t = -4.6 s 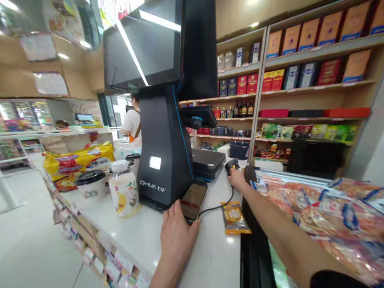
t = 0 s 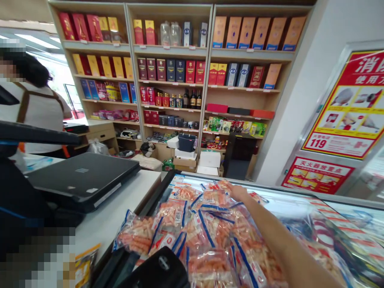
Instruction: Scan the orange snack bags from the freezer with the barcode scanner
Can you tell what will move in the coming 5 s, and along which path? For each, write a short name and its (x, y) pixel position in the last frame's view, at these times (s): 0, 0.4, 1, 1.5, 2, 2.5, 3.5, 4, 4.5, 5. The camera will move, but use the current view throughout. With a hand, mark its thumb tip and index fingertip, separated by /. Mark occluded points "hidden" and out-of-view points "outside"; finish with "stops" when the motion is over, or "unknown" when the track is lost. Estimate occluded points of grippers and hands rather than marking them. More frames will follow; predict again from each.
right hand: (228, 192)/(227, 182) (247, 219)/(238, 206) outside unknown

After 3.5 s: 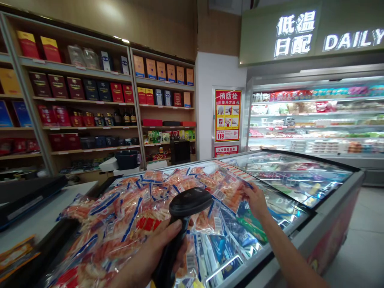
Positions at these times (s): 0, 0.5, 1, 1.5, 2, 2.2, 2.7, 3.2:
black handheld barcode scanner: (182, 218) (187, 226) (186, 223) (183, 224) (190, 228) (190, 230) (193, 232) (202, 238)
orange snack bag with blue edges: (230, 188) (253, 182) (268, 190) (272, 190) stops
orange snack bag with blue edges: hidden hidden hidden (214, 177) (231, 182) (239, 185) (245, 211) (245, 186)
left hand: (182, 221)/(184, 243) (186, 228)/(197, 225) (184, 226)/(193, 223) (183, 226)/(194, 231) (186, 233)/(199, 233) (188, 233)/(201, 235) (192, 235)/(205, 234) (198, 245)/(209, 246)
right hand: (242, 187)/(243, 186) (265, 182)/(267, 182) (269, 185)/(277, 180) (219, 179)/(217, 178) unknown

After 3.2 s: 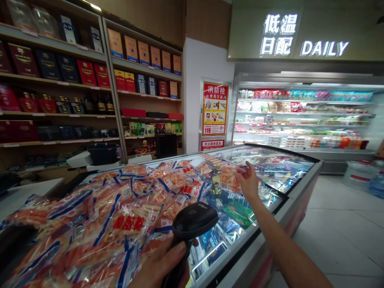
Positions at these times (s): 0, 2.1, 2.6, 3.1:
orange snack bag with blue edges: (231, 178) (196, 213) (200, 227) (200, 227)
right hand: (236, 173)/(246, 161) (196, 211)/(194, 197) outside unknown

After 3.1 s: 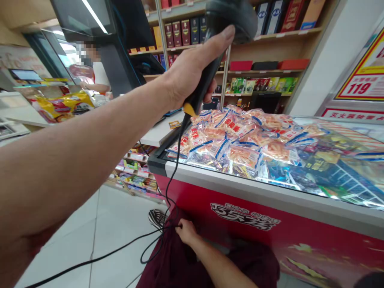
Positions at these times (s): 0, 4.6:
black handheld barcode scanner: (221, 36) (280, 117)
orange snack bag with blue edges: (278, 152) outside
left hand: (231, 34)/(228, 71) (283, 116)/(281, 130)
right hand: (177, 230)/(177, 225) outside

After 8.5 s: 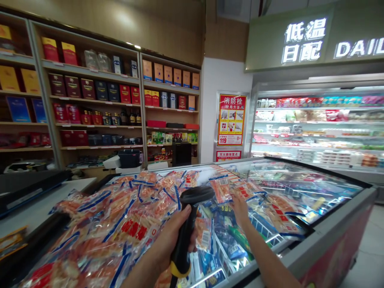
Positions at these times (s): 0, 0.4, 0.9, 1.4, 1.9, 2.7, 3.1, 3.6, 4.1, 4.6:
black handheld barcode scanner: (190, 210) (190, 213) (180, 213) (180, 215) (187, 219) (167, 207) (166, 206) (172, 210) (185, 221) (174, 214)
orange snack bag with blue edges: (224, 189) (230, 190) (230, 194) (232, 195) hidden hidden hidden hidden hidden hidden
orange snack bag with blue edges: (203, 233) (203, 233) (203, 233) (209, 218) (219, 186) (220, 180) (221, 194) hidden hidden hidden
orange snack bag with blue edges: hidden hidden hidden hidden hidden hidden (187, 200) (204, 196) (220, 187) (237, 183)
left hand: (190, 205)/(202, 213) (190, 208)/(199, 220) (180, 211)/(185, 223) (178, 213)/(187, 221) (186, 217)/(193, 225) (168, 205)/(176, 213) (167, 203)/(176, 212) (171, 207)/(182, 215) (186, 217)/(190, 229) (174, 209)/(179, 221)
right hand: (232, 197)/(229, 194) (239, 198)/(236, 191) (229, 200)/(227, 190) (219, 214)/(221, 216) (228, 191)/(230, 192) (225, 185)/(225, 179) (191, 199)/(188, 196) (206, 196)/(207, 192) (224, 183)/(231, 182) (239, 177)/(252, 173)

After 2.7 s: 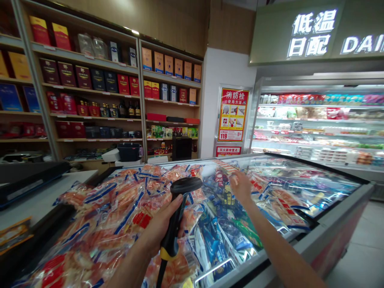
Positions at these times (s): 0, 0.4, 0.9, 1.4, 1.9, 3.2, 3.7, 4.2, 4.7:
black handheld barcode scanner: (180, 199) (179, 198) (185, 202) (199, 214) (187, 207) (169, 213) (175, 217) (176, 217) (172, 215)
orange snack bag with blue edges: (231, 174) (236, 187) hidden hidden hidden hidden hidden hidden hidden
orange snack bag with blue edges: hidden (199, 192) (215, 189) (229, 180) (244, 177) (246, 182) stops
orange snack bag with blue edges: hidden hidden hidden hidden (196, 225) (189, 236) (210, 180) (211, 179) (220, 186)
left hand: (181, 197)/(188, 206) (180, 195)/(189, 205) (185, 199)/(195, 208) (200, 210)/(203, 221) (187, 201)/(192, 214) (168, 210)/(173, 224) (172, 215)/(174, 241) (174, 217)/(176, 237) (171, 215)/(174, 230)
right hand: (232, 179)/(232, 173) (198, 192)/(195, 190) (214, 189)/(213, 185) (232, 177)/(238, 176) (245, 171)/(258, 168) (198, 231)/(194, 226) (218, 182)/(221, 184) (220, 182)/(220, 183) (221, 189)/(220, 180)

